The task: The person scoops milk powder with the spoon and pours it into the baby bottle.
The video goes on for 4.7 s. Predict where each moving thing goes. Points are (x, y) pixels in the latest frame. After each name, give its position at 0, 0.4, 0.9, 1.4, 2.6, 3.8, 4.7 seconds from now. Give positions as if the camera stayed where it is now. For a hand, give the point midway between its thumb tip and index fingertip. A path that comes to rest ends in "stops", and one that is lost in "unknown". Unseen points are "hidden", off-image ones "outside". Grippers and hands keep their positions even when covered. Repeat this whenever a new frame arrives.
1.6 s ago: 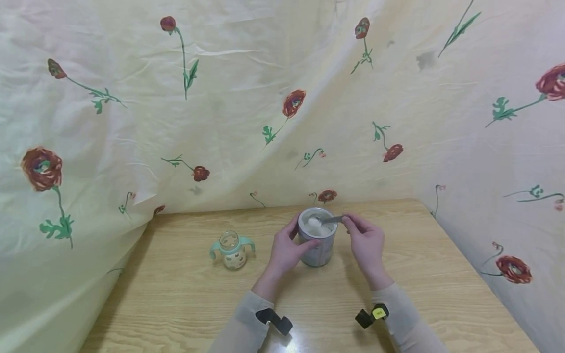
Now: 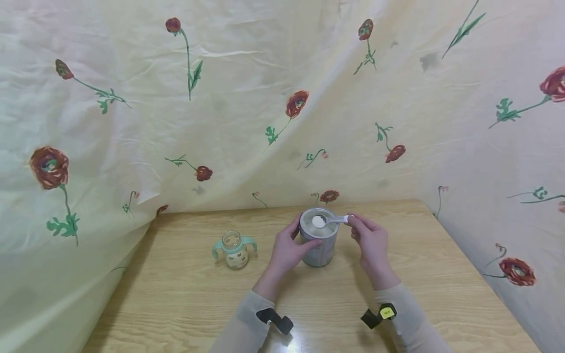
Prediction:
metal measuring spoon: (331, 220) (331, 219) (332, 218) (327, 213) (277, 214) (243, 231) (241, 238)
left hand: (321, 225) (320, 225) (317, 223) (295, 222) (236, 232) (238, 241) (239, 243)
right hand: (358, 215) (358, 215) (358, 214) (355, 212) (307, 214) (269, 225) (258, 236)

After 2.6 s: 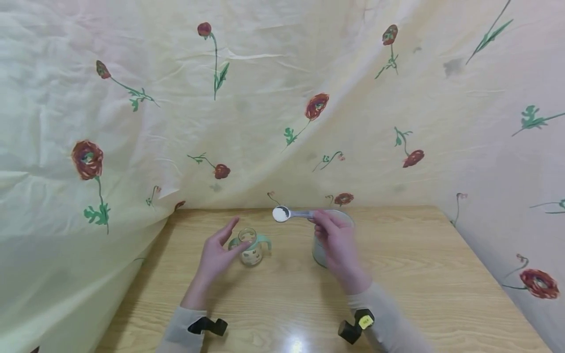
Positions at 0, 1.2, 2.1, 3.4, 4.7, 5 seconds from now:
metal measuring spoon: (294, 214) (259, 229) (257, 235) (256, 237) (258, 232) (260, 230)
left hand: (252, 229) (253, 238) stops
right hand: (323, 214) (284, 224) (274, 234) (271, 239) (277, 231) (280, 228)

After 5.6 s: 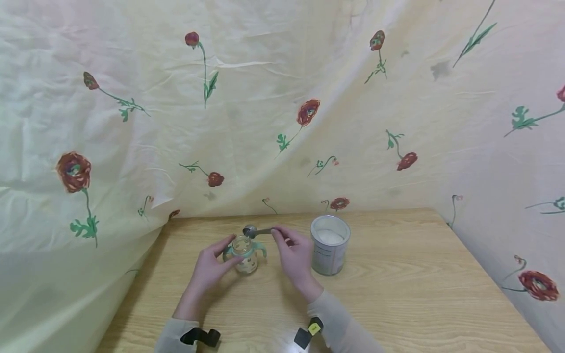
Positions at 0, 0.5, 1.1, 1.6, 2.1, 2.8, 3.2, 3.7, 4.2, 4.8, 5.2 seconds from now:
metal measuring spoon: (259, 231) (277, 225) (325, 214) (333, 227) (329, 232) (325, 237) (327, 234) (340, 233) (343, 226) stops
left hand: (248, 245) (251, 240) (289, 234) (321, 235) (327, 237) (328, 237) stops
right hand: (282, 230) (302, 224) (352, 215) (349, 226) (341, 232) (336, 235) (342, 228) (365, 225) stops

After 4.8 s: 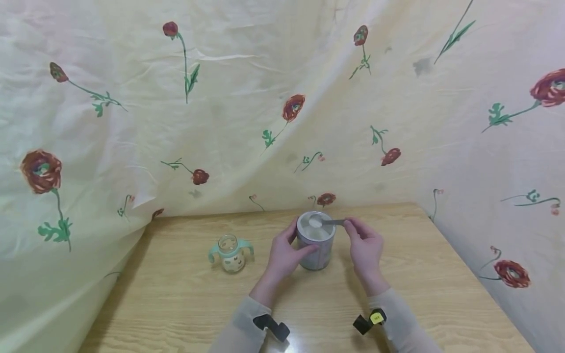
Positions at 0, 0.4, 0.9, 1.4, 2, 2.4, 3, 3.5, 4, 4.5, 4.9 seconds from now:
metal measuring spoon: (328, 223) (327, 222) (327, 223) (327, 222) (328, 222) (328, 221) (320, 216) (305, 213) (278, 217) (251, 229) (242, 233)
right hand: (356, 219) (354, 219) (355, 218) (355, 218) (355, 218) (355, 218) (347, 216) (333, 213) (307, 217) (279, 224) (269, 227)

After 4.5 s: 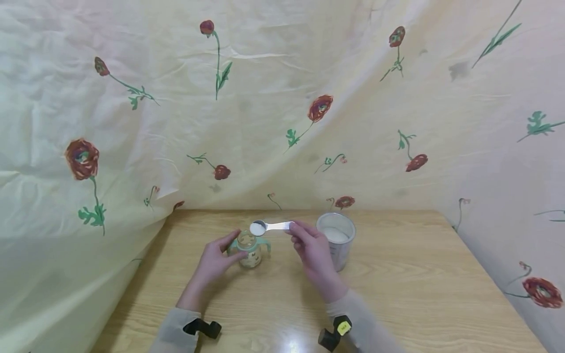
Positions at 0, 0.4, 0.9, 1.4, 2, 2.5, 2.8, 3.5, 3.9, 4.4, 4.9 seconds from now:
metal measuring spoon: (271, 227) (261, 230) (260, 232) (260, 233) (259, 236) (257, 240) (257, 241) (257, 241) (257, 241) (257, 240) (265, 232)
right hand: (299, 224) (288, 226) (286, 228) (286, 228) (282, 231) (277, 239) (275, 243) (276, 243) (275, 243) (276, 242) (288, 230)

